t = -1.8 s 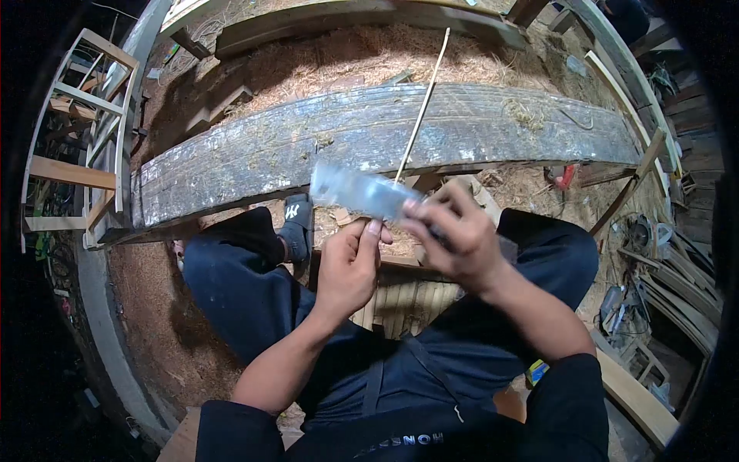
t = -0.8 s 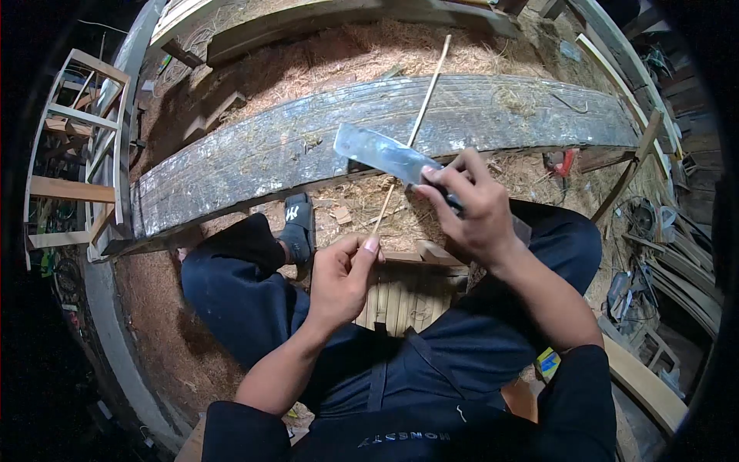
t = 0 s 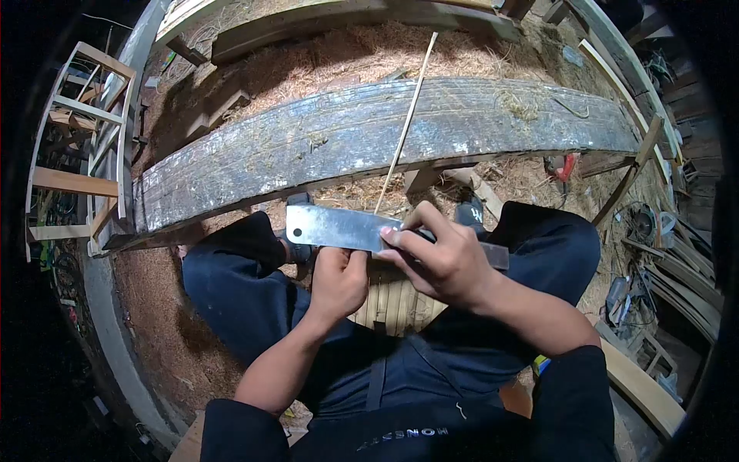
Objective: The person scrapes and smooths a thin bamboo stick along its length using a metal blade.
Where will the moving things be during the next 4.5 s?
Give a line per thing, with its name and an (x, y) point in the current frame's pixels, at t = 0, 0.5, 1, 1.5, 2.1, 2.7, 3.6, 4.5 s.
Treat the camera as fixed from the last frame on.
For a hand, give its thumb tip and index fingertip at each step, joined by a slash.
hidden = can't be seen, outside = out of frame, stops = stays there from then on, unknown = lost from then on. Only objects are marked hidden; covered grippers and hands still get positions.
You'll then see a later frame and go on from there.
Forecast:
thin bamboo stick: (403, 137) (404, 131) (404, 132) (408, 142) (415, 137) (425, 146) (427, 147) (431, 146)
flat metal blade: (372, 233) (396, 177) (397, 173) (390, 199) (390, 207) (396, 216) (404, 205) (401, 205)
left hand: (372, 219)/(384, 226) (364, 226)/(380, 246) (362, 228)/(375, 251) (365, 243)/(373, 267) (388, 216)/(396, 237) (391, 231)/(404, 234) (387, 236)/(399, 235) (394, 232)/(401, 248)
right hand: (389, 256)/(392, 234) (410, 202)/(418, 185) (414, 198)/(417, 181) (409, 217)/(417, 204) (406, 229)/(412, 212) (411, 234)/(419, 218) (418, 229)/(425, 210) (416, 227)/(425, 205)

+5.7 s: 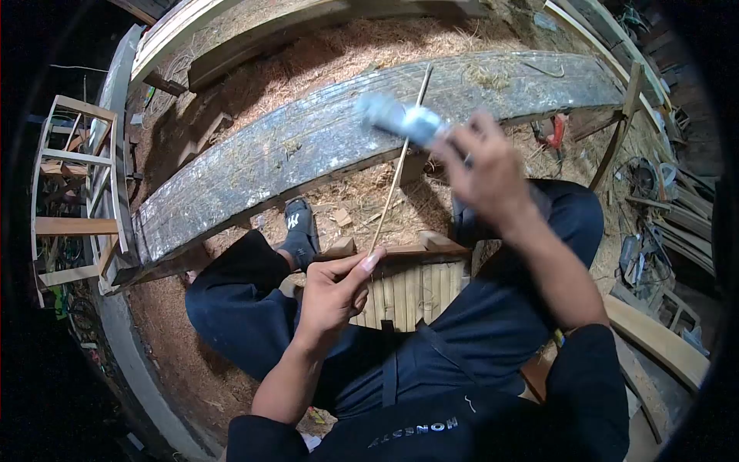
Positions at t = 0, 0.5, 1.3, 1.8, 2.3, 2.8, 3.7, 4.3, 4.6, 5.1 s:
flat metal blade: (427, 131) (390, 192) (397, 172) (390, 201) (431, 127) (411, 157) (484, 83) (379, 231) (399, 188) (409, 158)
left hand: (372, 258)/(381, 253) (373, 260)/(381, 252) (370, 253)/(383, 243) (372, 254)/(385, 246) (370, 257)/(385, 249) (369, 257)/(384, 252) (369, 259)/(385, 257) (369, 247)/(375, 234) stops
right hand: (439, 148)/(451, 145) (409, 211)/(412, 194) (413, 194)/(419, 179) (410, 215)/(411, 198) (440, 145)/(448, 136) (420, 176)/(430, 165) (496, 98)/(508, 97) (398, 240)/(410, 223) (414, 209)/(425, 197) (423, 183)/(434, 170)

